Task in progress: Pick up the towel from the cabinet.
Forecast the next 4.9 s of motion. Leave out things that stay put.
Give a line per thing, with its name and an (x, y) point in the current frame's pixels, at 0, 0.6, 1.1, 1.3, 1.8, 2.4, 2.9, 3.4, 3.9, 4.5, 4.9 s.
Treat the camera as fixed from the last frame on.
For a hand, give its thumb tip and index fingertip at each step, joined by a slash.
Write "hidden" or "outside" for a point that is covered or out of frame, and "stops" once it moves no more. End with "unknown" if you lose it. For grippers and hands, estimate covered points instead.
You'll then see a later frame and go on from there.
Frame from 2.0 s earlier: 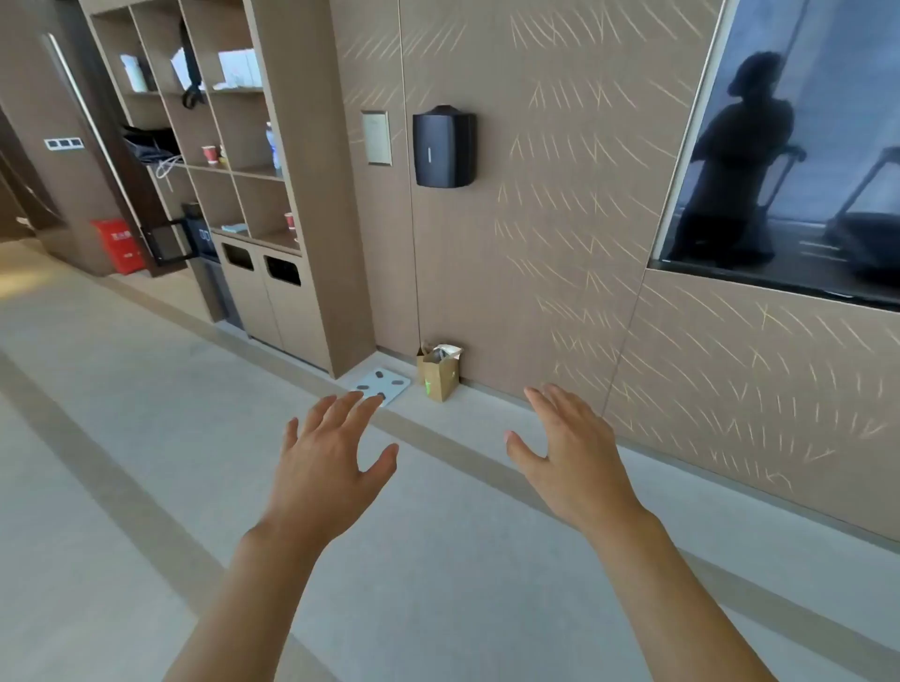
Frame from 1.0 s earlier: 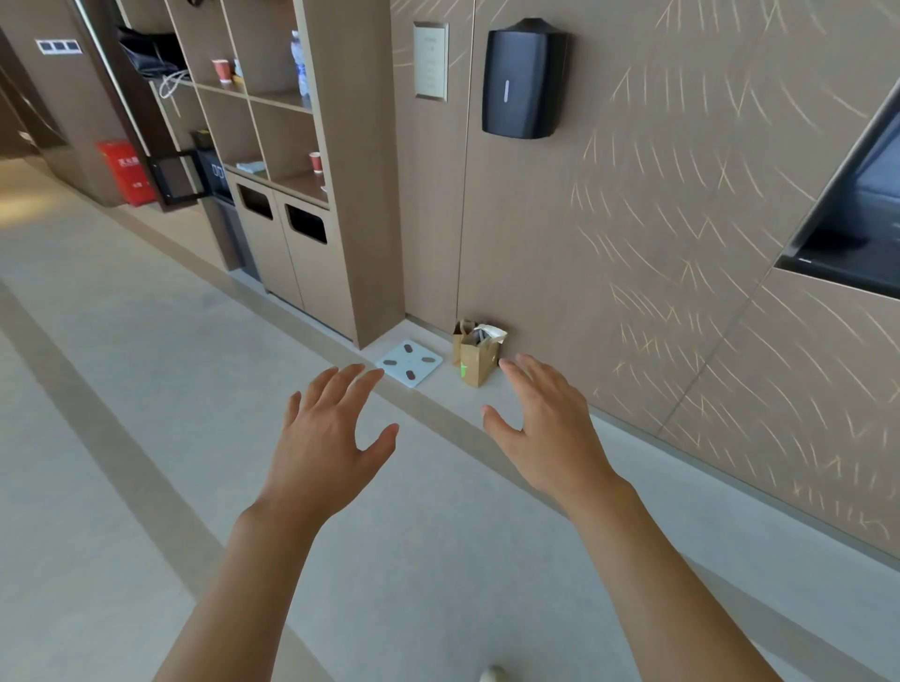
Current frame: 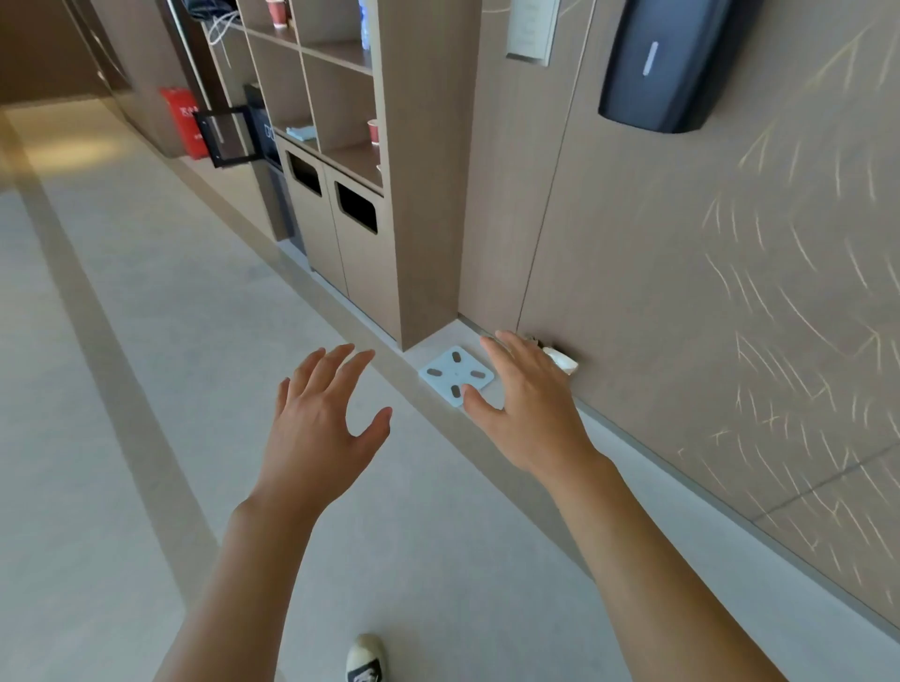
left hand: (388, 409)/(369, 354) (254, 275)/(242, 241) (289, 213)/(276, 192) (313, 186)/(302, 168) (325, 154)/(314, 139) (264, 131)/(258, 114) (275, 123)/(275, 110) (312, 113)/(317, 106) (338, 127)/(344, 121) (361, 151)/(371, 152) (365, 168)/(377, 167)
right hand: (468, 384)/(486, 339) (322, 261)/(344, 236) (339, 206)/(354, 189) (359, 178)/(370, 162) (367, 150)/(376, 135) (298, 127)/(311, 119) (307, 125)/(320, 117) (337, 120)/(350, 115) (352, 135)/(365, 133) (376, 167)/(392, 167) (365, 165)/(380, 168)

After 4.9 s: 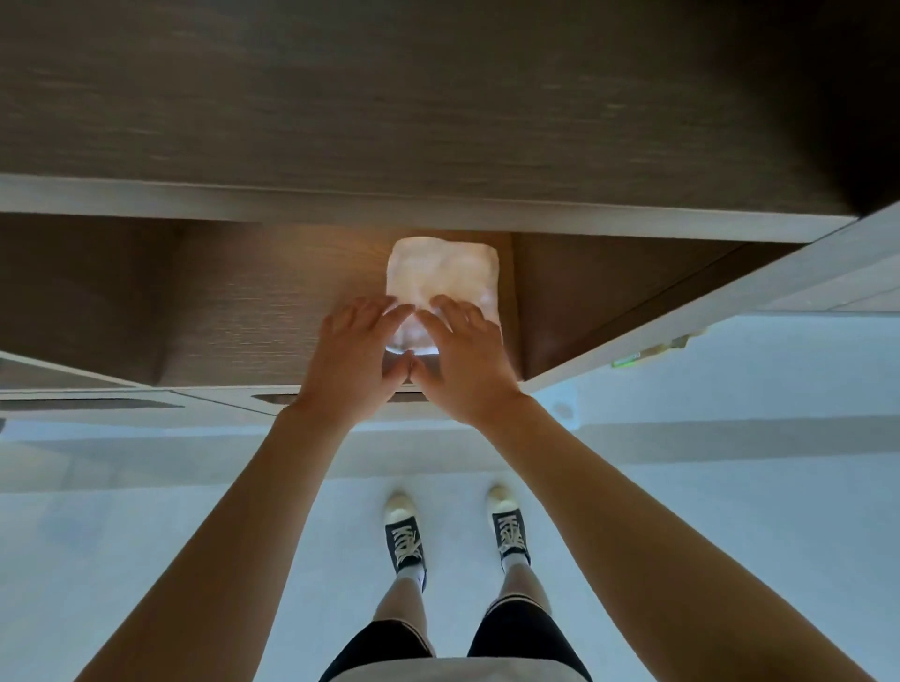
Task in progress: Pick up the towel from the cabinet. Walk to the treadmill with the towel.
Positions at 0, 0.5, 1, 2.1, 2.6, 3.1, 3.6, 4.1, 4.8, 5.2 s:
white towel: (443, 281) (416, 317) (402, 333) (599, 450) outside outside outside outside hidden hidden
left hand: (409, 357)/(407, 316) (366, 382)/(367, 346) (352, 390)/(357, 352) (536, 468)/(541, 431) outside outside outside outside outside unknown
right hand: (410, 357)/(420, 314) (402, 350)/(403, 291) (393, 368)/(409, 317) (597, 463)/(623, 461) outside outside outside outside outside unknown

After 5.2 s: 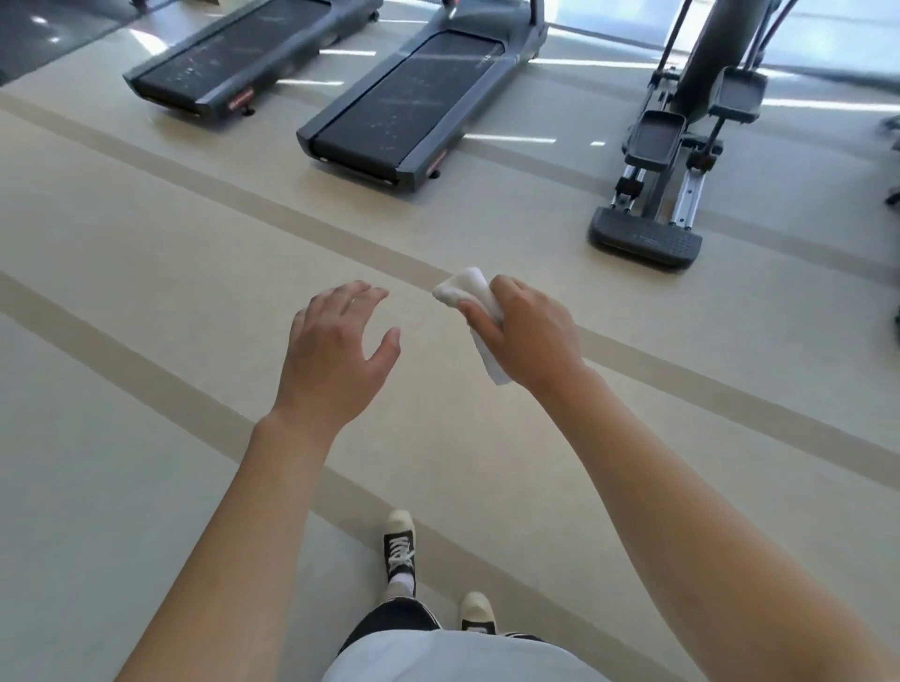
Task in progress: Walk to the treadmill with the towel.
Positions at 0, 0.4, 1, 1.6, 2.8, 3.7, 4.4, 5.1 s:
white towel: (474, 295) (450, 190) (404, 92) (465, 12) outside outside outside outside
left hand: (389, 331)/(379, 297) (377, 212)/(371, 189) (339, 110)/(337, 98) (411, 31)/(405, 24) outside outside outside outside
right hand: (467, 300)/(504, 317) (442, 191)/(474, 210) (397, 91)/(424, 110) (461, 10)/(481, 27) outside outside outside outside

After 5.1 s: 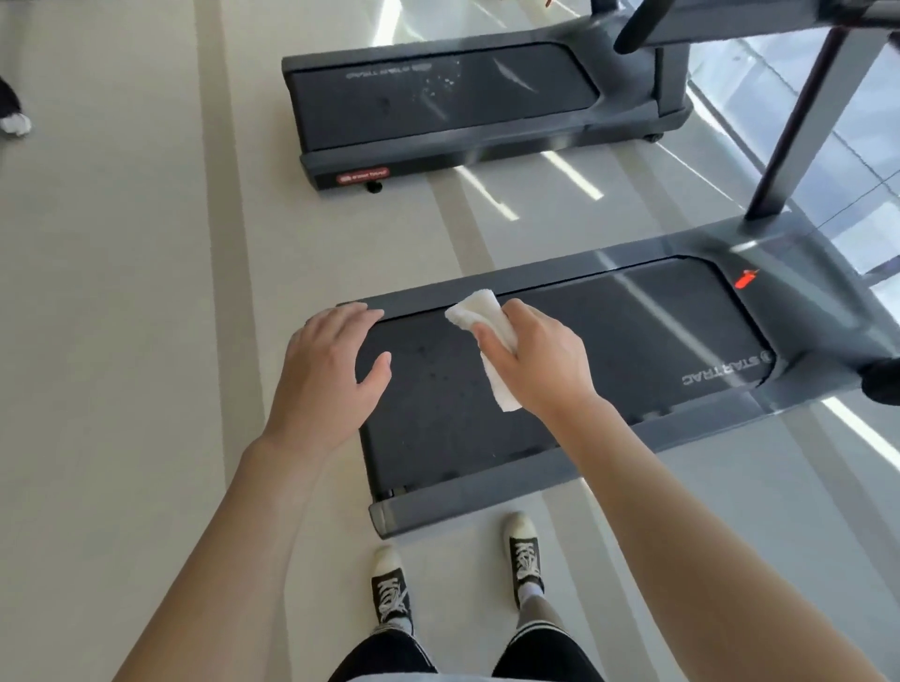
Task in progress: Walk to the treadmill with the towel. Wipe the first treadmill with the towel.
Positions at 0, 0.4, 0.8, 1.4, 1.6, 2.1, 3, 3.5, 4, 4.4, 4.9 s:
white towel: (485, 321) (499, 306) (459, 354) (406, 387) (386, 390) (359, 379) (371, 378) (393, 353) (385, 368) (392, 377) (412, 363)
left hand: (381, 353)/(375, 316) (428, 354)/(412, 328) (411, 388)/(400, 368) (369, 429)/(363, 415) (364, 432)/(359, 417) (375, 448)/(370, 434) (373, 435)/(372, 425) (381, 413)/(378, 403) stops
right hand: (485, 319)/(516, 343) (500, 308)/(528, 320) (460, 356)/(481, 361) (407, 388)/(421, 387) (386, 392)/(397, 387) (357, 381)/(367, 376) (369, 383)/(375, 377) (391, 353)/(402, 353) (388, 372)/(396, 366) (394, 379)/(400, 375) (408, 367)/(416, 363)

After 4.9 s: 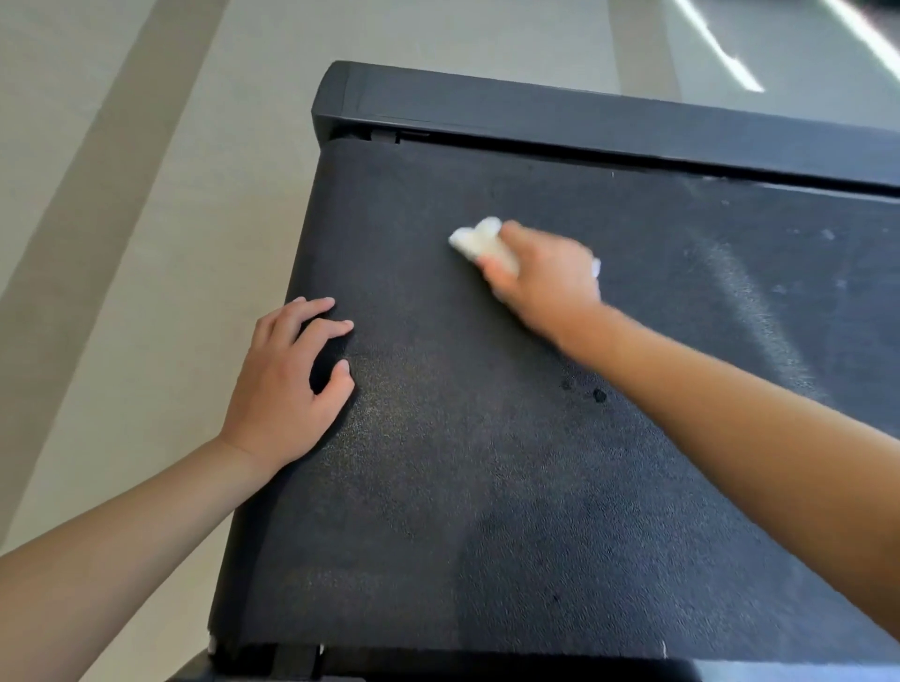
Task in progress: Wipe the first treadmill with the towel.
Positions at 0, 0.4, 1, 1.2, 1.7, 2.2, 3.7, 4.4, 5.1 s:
white towel: (485, 246) (492, 328) (483, 339) (413, 434) (546, 263) (386, 541) (277, 595) (365, 425) (425, 258)
left hand: (342, 366)/(345, 333) (343, 367)/(351, 334) (370, 387)/(377, 341) (369, 389)/(377, 338) (366, 412)/(382, 353) (358, 409)/(380, 358) (313, 398)/(344, 373) (357, 337)/(374, 308) (379, 358)/(381, 309)
right hand: (469, 253)/(494, 253) (494, 346)/(508, 339) (482, 354)/(516, 357) (421, 455)/(447, 436) (541, 267)/(569, 269) (409, 563)/(428, 535) (307, 600)/(326, 570) (350, 427)/(378, 415) (432, 268)/(459, 269)

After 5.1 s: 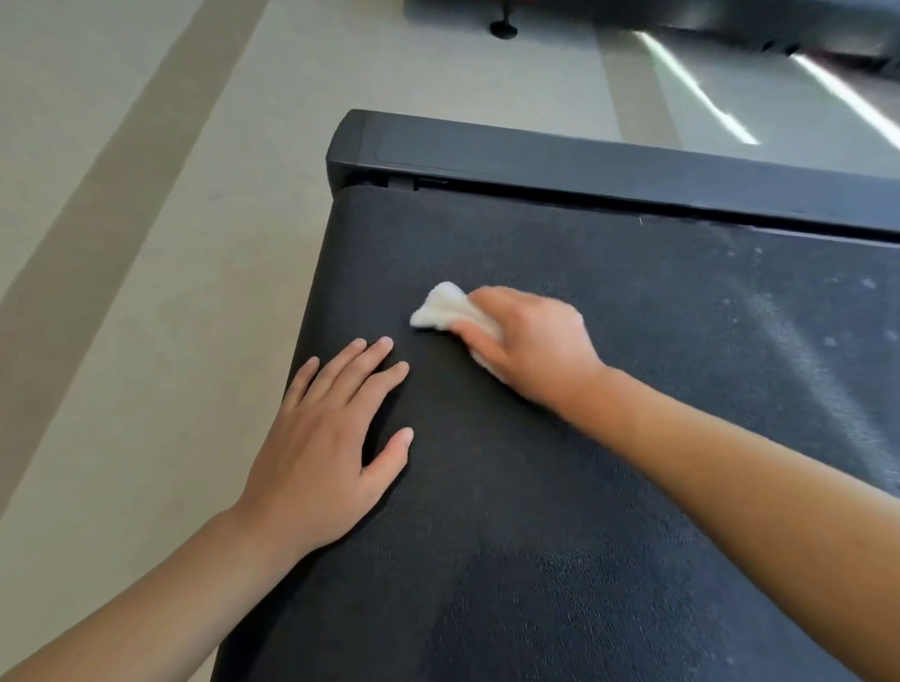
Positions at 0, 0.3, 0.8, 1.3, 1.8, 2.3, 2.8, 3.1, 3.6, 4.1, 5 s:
white towel: (453, 311) (629, 212) (519, 286) (407, 454) (478, 317) (298, 426) (349, 201) (290, 430) (315, 324) (736, 481) (772, 363)
left hand: (403, 427)/(404, 368) (396, 421)/(406, 370) (378, 422)/(388, 392) (362, 422)/(378, 386) (335, 467)/(355, 417) (306, 524)/(325, 477) (303, 520)/(318, 479) (302, 513)/(306, 491) (302, 518)/(308, 509) (614, 553)/(625, 495) (554, 544)/(566, 490)
right hand: (462, 322)/(489, 323) (620, 203)/(644, 230) (526, 294)/(543, 294) (413, 482)/(435, 460) (486, 326)/(513, 328) (304, 450)/(348, 446) (338, 208)/(367, 216) (293, 444)/(338, 439) (312, 334)/(351, 331) (761, 498)/(742, 475) (777, 367)/(793, 385)

